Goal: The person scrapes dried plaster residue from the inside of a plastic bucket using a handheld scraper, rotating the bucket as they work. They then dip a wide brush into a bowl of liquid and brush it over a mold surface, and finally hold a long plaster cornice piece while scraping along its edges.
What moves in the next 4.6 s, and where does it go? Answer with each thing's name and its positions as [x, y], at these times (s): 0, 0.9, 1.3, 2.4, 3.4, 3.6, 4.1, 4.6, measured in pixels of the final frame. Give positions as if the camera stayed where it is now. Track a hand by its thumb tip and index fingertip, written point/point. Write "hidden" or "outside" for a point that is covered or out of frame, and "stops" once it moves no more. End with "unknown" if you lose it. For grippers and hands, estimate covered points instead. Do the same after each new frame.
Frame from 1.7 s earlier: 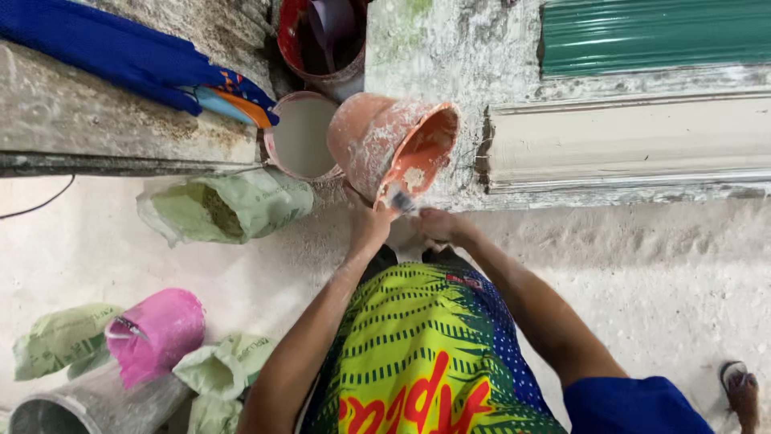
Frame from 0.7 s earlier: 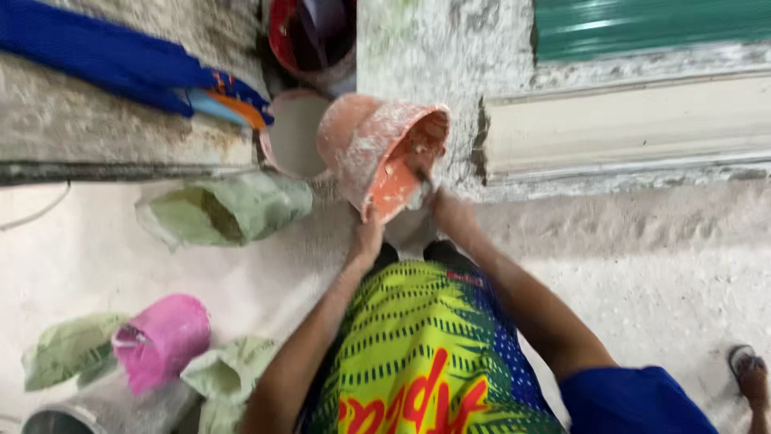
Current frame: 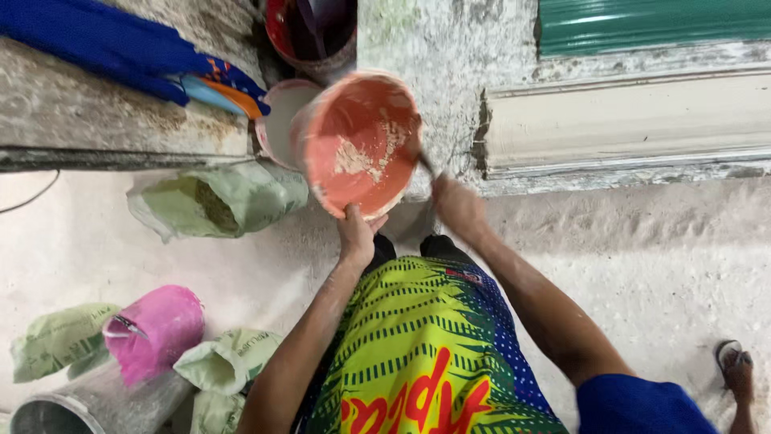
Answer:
orange plastic bucket: [359, 145] [311, 150] [361, 146] [363, 148] [369, 131] stops
metal scraper with pale handle: [424, 162] [415, 131] [419, 132] [412, 144] [404, 143] [394, 165] [429, 138] [388, 190]
left hand: [351, 200]/[354, 191] [345, 204]/[364, 191] [354, 200]/[331, 180] [351, 192]/[303, 155] [366, 187]/[314, 146] [373, 195]/[320, 150] [361, 181]/[331, 165] [356, 179]/[344, 164]
right hand: [432, 200]/[435, 193] [422, 159]/[436, 155] [428, 156]/[435, 149] [401, 163]/[404, 162] [406, 160]/[400, 133] [399, 171]/[400, 172] [430, 178]/[433, 166] [403, 205]/[408, 197]

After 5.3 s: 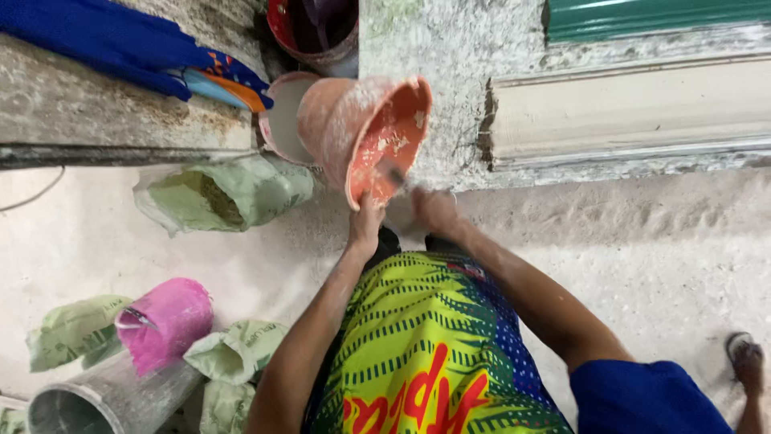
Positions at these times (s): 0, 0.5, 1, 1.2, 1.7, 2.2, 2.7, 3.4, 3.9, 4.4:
orange plastic bucket: [365, 139] [331, 130] [346, 141] [357, 133] [375, 123] [375, 128] [372, 131] [376, 136] [379, 137] [383, 132]
metal scraper with pale handle: [401, 181] [402, 173] [429, 116] [427, 128] [434, 134] [386, 186] [425, 142] [398, 151] [374, 168] [375, 166]
left hand: [361, 188]/[369, 186] [346, 187]/[364, 182] [339, 197]/[355, 197] [349, 192]/[341, 188] [362, 176]/[326, 155] [354, 173]/[313, 146] [370, 172]/[324, 148] [359, 181]/[319, 137] [355, 180]/[318, 133] [363, 159]/[322, 104]
right hand: [407, 200]/[415, 196] [421, 185]/[429, 186] [445, 139]/[455, 147] [448, 147]/[458, 135] [420, 189]/[419, 181] [407, 186]/[402, 178] [420, 163]/[426, 162] [396, 169]/[385, 148] [378, 180]/[366, 158] [379, 177]/[374, 163]

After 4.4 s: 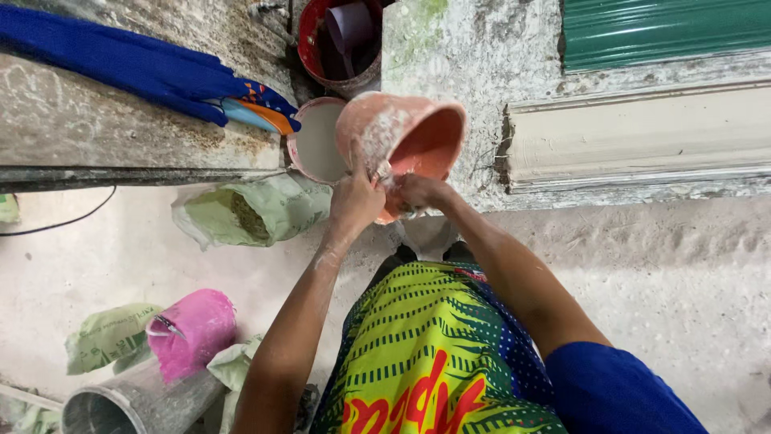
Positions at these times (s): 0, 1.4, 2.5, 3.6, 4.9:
orange plastic bucket: [400, 151] [392, 153] [335, 145] [384, 142] [452, 158]
metal scraper with pale handle: [393, 183] [425, 204] [394, 176] [420, 87] [453, 152]
left hand: [380, 176]/[342, 125] [381, 204]/[364, 197] [371, 184]/[388, 175] [356, 183]/[360, 189] [409, 202]/[379, 174]
right hand: [396, 193]/[392, 180] [441, 231]/[443, 222] [405, 200]/[416, 193] [430, 111]/[434, 109] [472, 168]/[465, 142]

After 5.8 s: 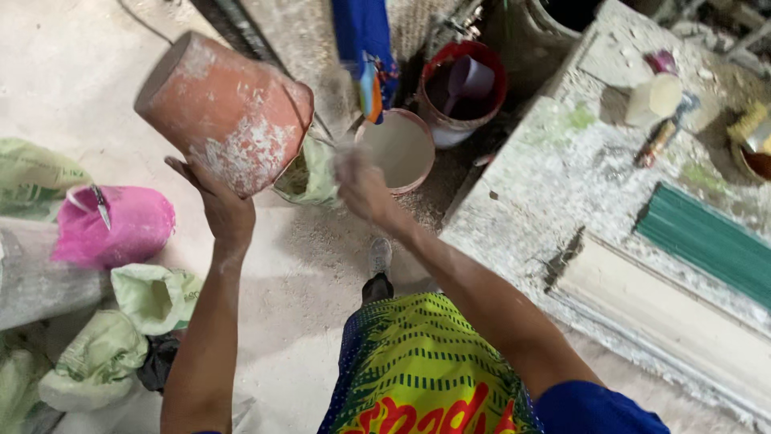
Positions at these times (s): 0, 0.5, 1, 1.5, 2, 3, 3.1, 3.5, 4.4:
orange plastic bucket: [225, 116] [229, 117] [395, 212] [486, 220] [466, 191] [478, 235] [478, 234] [469, 233] [473, 217]
metal scraper with pale handle: [334, 142] [364, 104] [468, 196] [564, 278] [516, 230] [500, 185] [453, 188] [541, 187] [486, 238]
left hand: [236, 176]/[187, 157] [212, 168]/[191, 152] [349, 228]/[330, 194] [440, 235]/[474, 234] [413, 202]/[413, 206] [432, 217]/[434, 199] [433, 213]/[435, 189] [428, 212]/[430, 184] [435, 218]/[453, 177]
right hand: [346, 150]/[348, 154] [327, 147]/[333, 149] [457, 216]/[453, 225] [536, 285]/[517, 292] [505, 256]/[510, 256] [479, 202]/[487, 211] [451, 202]/[456, 196] [533, 219]/[511, 230] [472, 256]/[478, 239]

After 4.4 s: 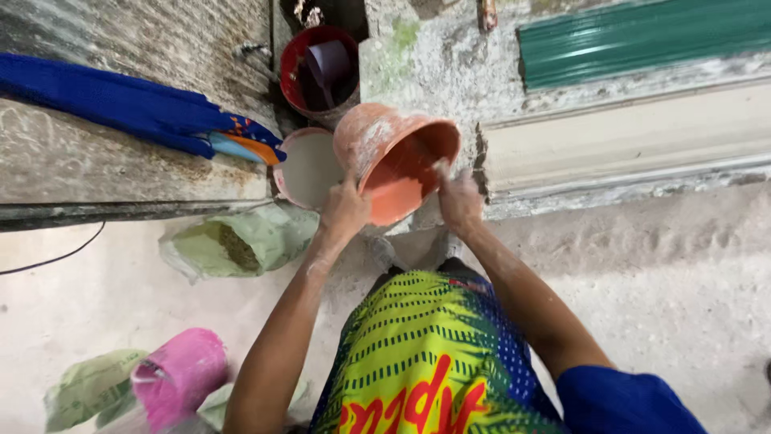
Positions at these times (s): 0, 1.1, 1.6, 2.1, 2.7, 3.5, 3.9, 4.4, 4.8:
orange plastic bucket: [395, 163] [403, 180] [419, 172] [411, 163] [424, 164] [425, 170] [425, 169] [425, 169] [419, 178]
metal scraper with pale handle: [438, 166] [397, 146] [426, 160] [390, 155] [427, 147] [442, 159] [431, 164] [441, 148] [441, 155]
left hand: [366, 189]/[350, 144] [357, 182]/[345, 137] [392, 174]/[368, 127] [363, 172]/[350, 125] [393, 159]/[391, 110] [400, 162]/[401, 118] [399, 160]/[402, 114] [395, 169]/[389, 122] [391, 183]/[388, 152]
right hand: [438, 190]/[433, 172] [413, 181]/[410, 148] [430, 180]/[433, 157] [416, 173]/[405, 151] [448, 169]/[443, 154] [454, 171]/[450, 151] [445, 174]/[443, 160] [450, 175]/[447, 155] [434, 173]/[435, 160]

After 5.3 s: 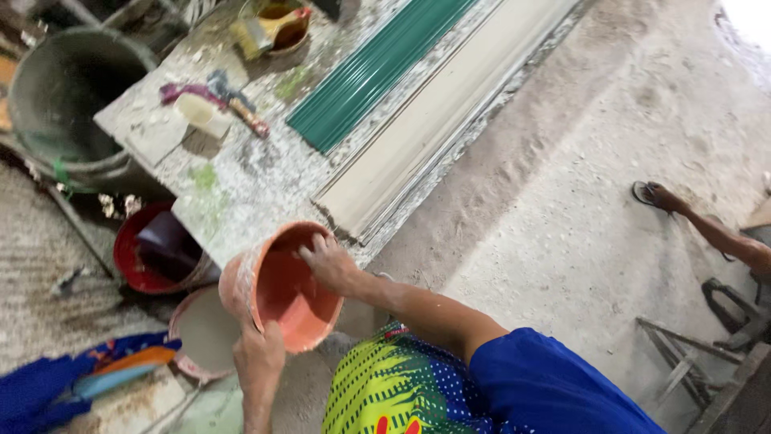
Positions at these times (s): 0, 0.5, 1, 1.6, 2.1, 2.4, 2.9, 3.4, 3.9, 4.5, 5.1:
orange plastic bucket: [282, 287] [279, 272] [286, 287] [293, 276] [264, 256] [226, 258] [241, 245] [226, 255] [255, 260] [247, 247] [242, 220]
metal scraper with pale handle: [301, 253] [317, 241] [325, 251] [319, 322] [327, 259] [335, 225] [345, 208] [230, 77] stops
wide yellow brush with red-tipped handle: [267, 30] [267, 30] [267, 30] [267, 30] [267, 30] [267, 30] [267, 30] [267, 30] [270, 48] outside outside
left hand: [269, 324]/[237, 295] [272, 320]/[245, 302] [296, 339]/[277, 324] [292, 317]/[291, 317] [246, 303]/[264, 301] [248, 300]/[271, 293] [258, 291]/[213, 280] [239, 300]/[246, 288] [270, 298]/[271, 292] [246, 285]/[261, 273] [260, 262]/[270, 251]
right hand: [306, 269]/[305, 253] [325, 263]/[323, 241] [333, 267]/[331, 258] [343, 326]/[340, 319] [357, 272]/[366, 269] [360, 247]/[368, 244] [370, 226]/[376, 228] [256, 108]/[252, 93] [286, 55]/[289, 64] [294, 13]/[287, 1] [322, 29]/[321, 28]

